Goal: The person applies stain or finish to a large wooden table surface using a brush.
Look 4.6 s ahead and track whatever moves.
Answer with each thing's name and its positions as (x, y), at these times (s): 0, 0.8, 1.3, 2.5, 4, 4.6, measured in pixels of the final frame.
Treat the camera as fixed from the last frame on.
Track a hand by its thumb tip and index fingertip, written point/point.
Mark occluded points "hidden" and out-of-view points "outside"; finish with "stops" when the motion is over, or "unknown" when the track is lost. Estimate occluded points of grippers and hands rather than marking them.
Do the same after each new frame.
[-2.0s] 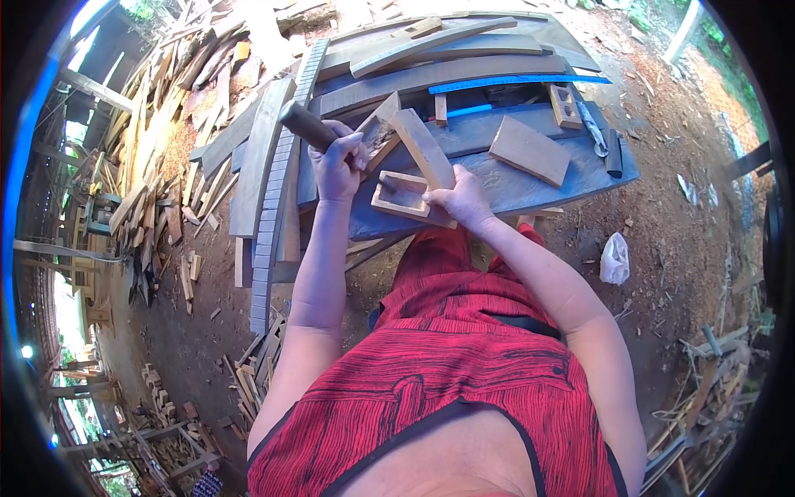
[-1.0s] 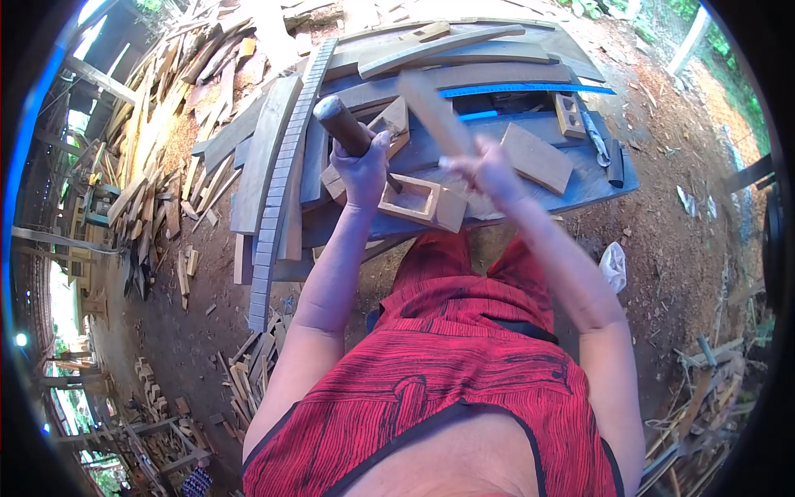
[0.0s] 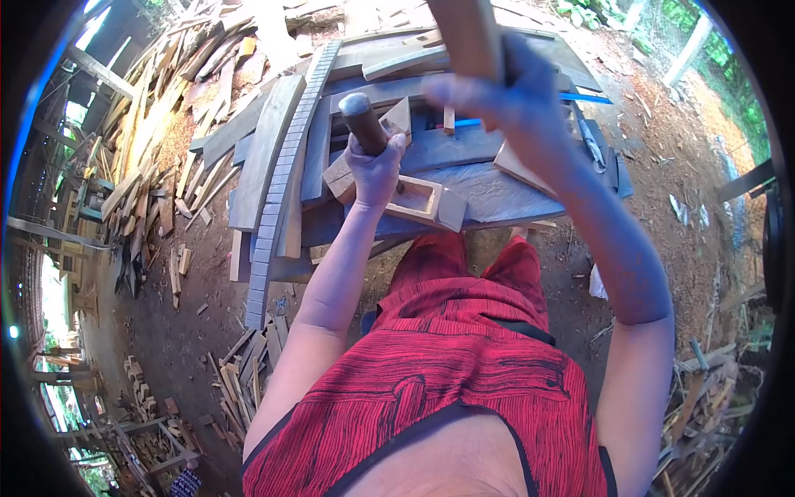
chisel with dark handle: (370, 134) (374, 144) (379, 148) (376, 152) (369, 145) (383, 147)
wooden striking stick: (470, 35) (470, 156) (649, 170) (649, 170) (455, 160) (380, 107)
left hand: (399, 136)/(388, 137) (406, 141)/(394, 146) (412, 143)/(399, 147) (409, 148)/(394, 149) (395, 143)/(384, 148) (405, 151)/(391, 141)
right hand: (439, 96)/(444, 67) (475, 178)/(484, 141) (673, 214)/(654, 166) (716, 235)/(689, 172) (470, 194)/(482, 172) (430, 146)/(427, 109)

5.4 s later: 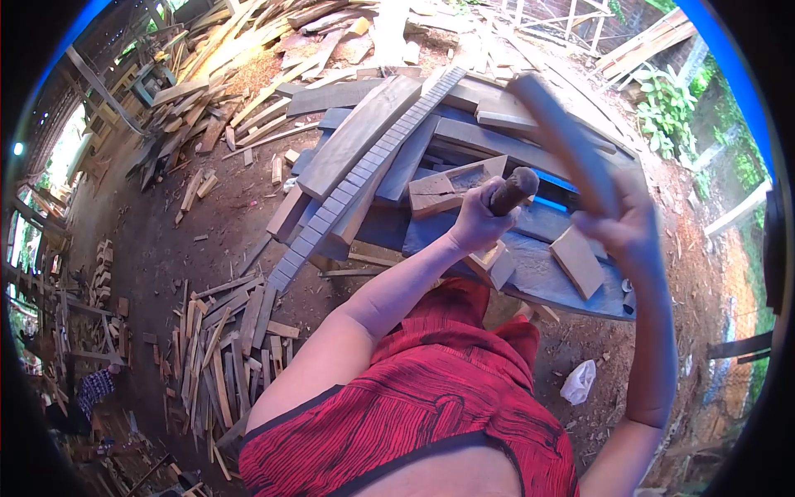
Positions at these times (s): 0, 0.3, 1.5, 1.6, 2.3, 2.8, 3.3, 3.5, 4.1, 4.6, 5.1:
chisel with dark handle: (506, 199) (508, 196) (431, 177) (433, 182) (483, 179) (499, 174) (499, 179) (496, 190) (490, 195) (515, 193) (526, 197)
wooden striking stick: (569, 149) (548, 183) (515, 224) (514, 224) (514, 225) (514, 225) (515, 226) (515, 227) (515, 227) (670, 191) (565, 189)
left hand: (516, 212)/(513, 198) (518, 210)/(516, 196) (455, 168)/(442, 173) (460, 178)/(448, 179) (507, 189)/(500, 180) (520, 200)/(518, 179) (519, 199)/(514, 189) (518, 210)/(511, 199) (513, 213)/(508, 201) (531, 210)/(523, 203) (537, 218)/(535, 201)
right hand: (581, 215)/(591, 180) (566, 239)/(580, 212) (497, 259)/(515, 256) (496, 260)/(514, 257) (496, 260)/(513, 258) (496, 260)/(512, 257) (497, 260)/(513, 257) (497, 260)/(511, 257) (496, 260)/(510, 257) (606, 223)/(622, 204) (569, 247)/(585, 217)

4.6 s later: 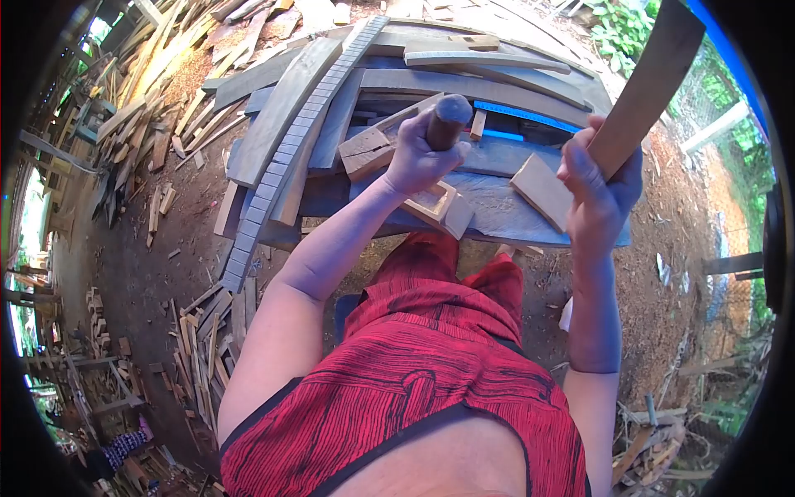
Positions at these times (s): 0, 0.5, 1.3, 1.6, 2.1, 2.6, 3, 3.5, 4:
chisel with dark handle: (443, 130) (458, 133) (476, 121) (487, 129) (435, 123) (469, 137) (448, 147) (457, 129) (469, 135)
wooden striking stick: (640, 99) (499, 114) (537, 113) (533, 134) (467, 170) (471, 180) (471, 173) (630, 98) (507, 123)
left hand: (467, 146)/(455, 141) (476, 154)/(470, 135) (491, 151)/(488, 129) (498, 160)/(498, 132) (466, 143)/(456, 132) (490, 163)/(484, 144) (467, 171)/(467, 149) (477, 154)/(464, 144) (485, 162)/(489, 140)
right hand: (558, 147)/(577, 122) (514, 184)/(531, 144) (544, 178)/(556, 160) (521, 193)/(532, 176) (456, 203)/(467, 195) (455, 205)/(466, 198) (455, 206)/(466, 198) (559, 156)/(574, 128) (527, 202)/(544, 171)

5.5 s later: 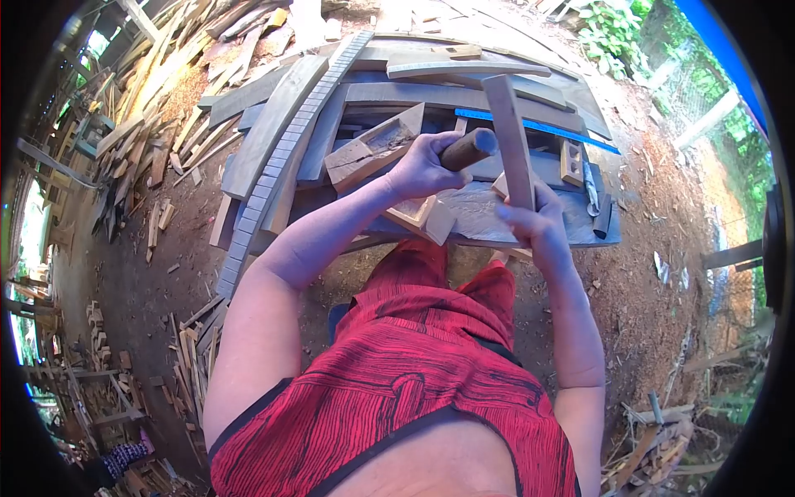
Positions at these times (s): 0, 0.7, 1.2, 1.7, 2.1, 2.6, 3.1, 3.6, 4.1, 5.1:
chisel with dark handle: (461, 153) (395, 108) (420, 142) (413, 148) (417, 156) (424, 140) (431, 139) (442, 136) (431, 131) (363, 126)
wooden striking stick: (512, 144) (448, 168) (451, 172) (449, 168) (450, 168) (485, 129) (554, 78) (559, 107) (485, 121) (442, 164)
left hand: (471, 180)/(477, 152) (426, 113)/(414, 111) (445, 163)/(437, 152) (438, 169)/(430, 156) (441, 173)/(434, 161) (447, 162)/(442, 144) (449, 166)/(451, 138) (459, 165)/(457, 140) (452, 159)/(448, 137) (388, 127)/(373, 112)
right hand: (509, 199)/(517, 193) (430, 214)/(446, 204) (431, 214)/(446, 204) (431, 213)/(446, 203) (430, 213)/(446, 203) (472, 177)/(484, 172) (531, 157)/(540, 125) (512, 174)/(525, 137) (490, 191)/(497, 175) (430, 206)/(444, 198)

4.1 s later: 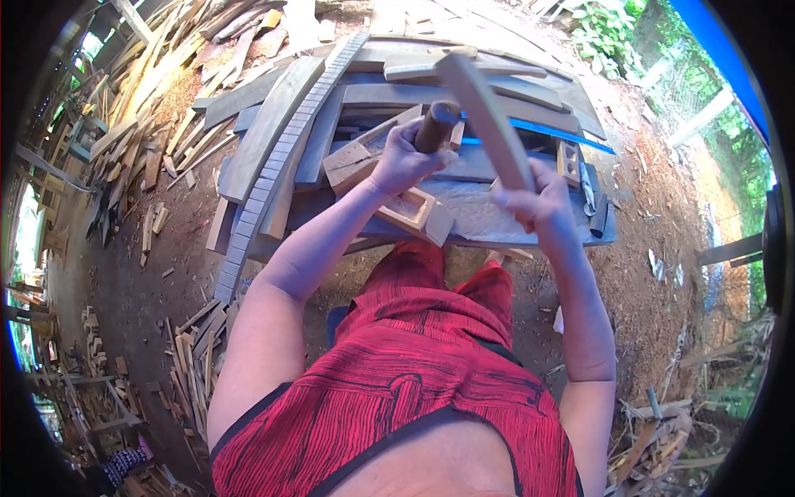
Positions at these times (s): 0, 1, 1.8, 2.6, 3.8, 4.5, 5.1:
chisel with dark handle: (432, 133) (365, 128) (385, 142) (371, 139) (355, 143) (348, 151) (378, 133)
wooden striking stick: (488, 124) (444, 165) (469, 123) (444, 85) outside (470, 119) (473, 183)
small hollowed wooden block: (416, 214) (411, 208) (433, 212) stops
left hand: (453, 161)/(449, 139) (390, 129)/(375, 114) (412, 145)/(389, 131) (400, 140)/(382, 130) (384, 142)/(365, 130) (376, 142)/(359, 141) (413, 142)/(402, 129)
right hand: (493, 194)/(500, 177) (430, 208)/(443, 200) (465, 173)/(475, 163) (460, 155)/(463, 119) (415, 112)/(433, 71) (460, 171)/(476, 159) (467, 223)/(491, 194)

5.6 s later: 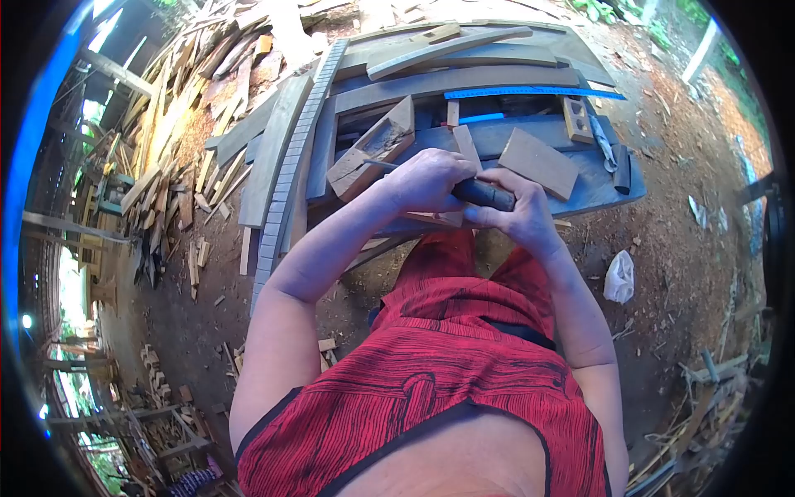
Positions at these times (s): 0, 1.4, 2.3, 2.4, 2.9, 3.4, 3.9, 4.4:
chisel with dark handle: (462, 189) (492, 166) stops
small hollowed wooden block: (431, 217) (425, 202) stops
left hand: (457, 205)/(465, 181) (393, 223)/(400, 198) (407, 204)/(393, 201) (410, 201)/(395, 196) (408, 198)/(395, 192) (403, 199)/(396, 193) (410, 200)/(396, 198) (403, 199)/(395, 197)
right hand: (472, 216)/(482, 173) (498, 191)/(503, 190) stops

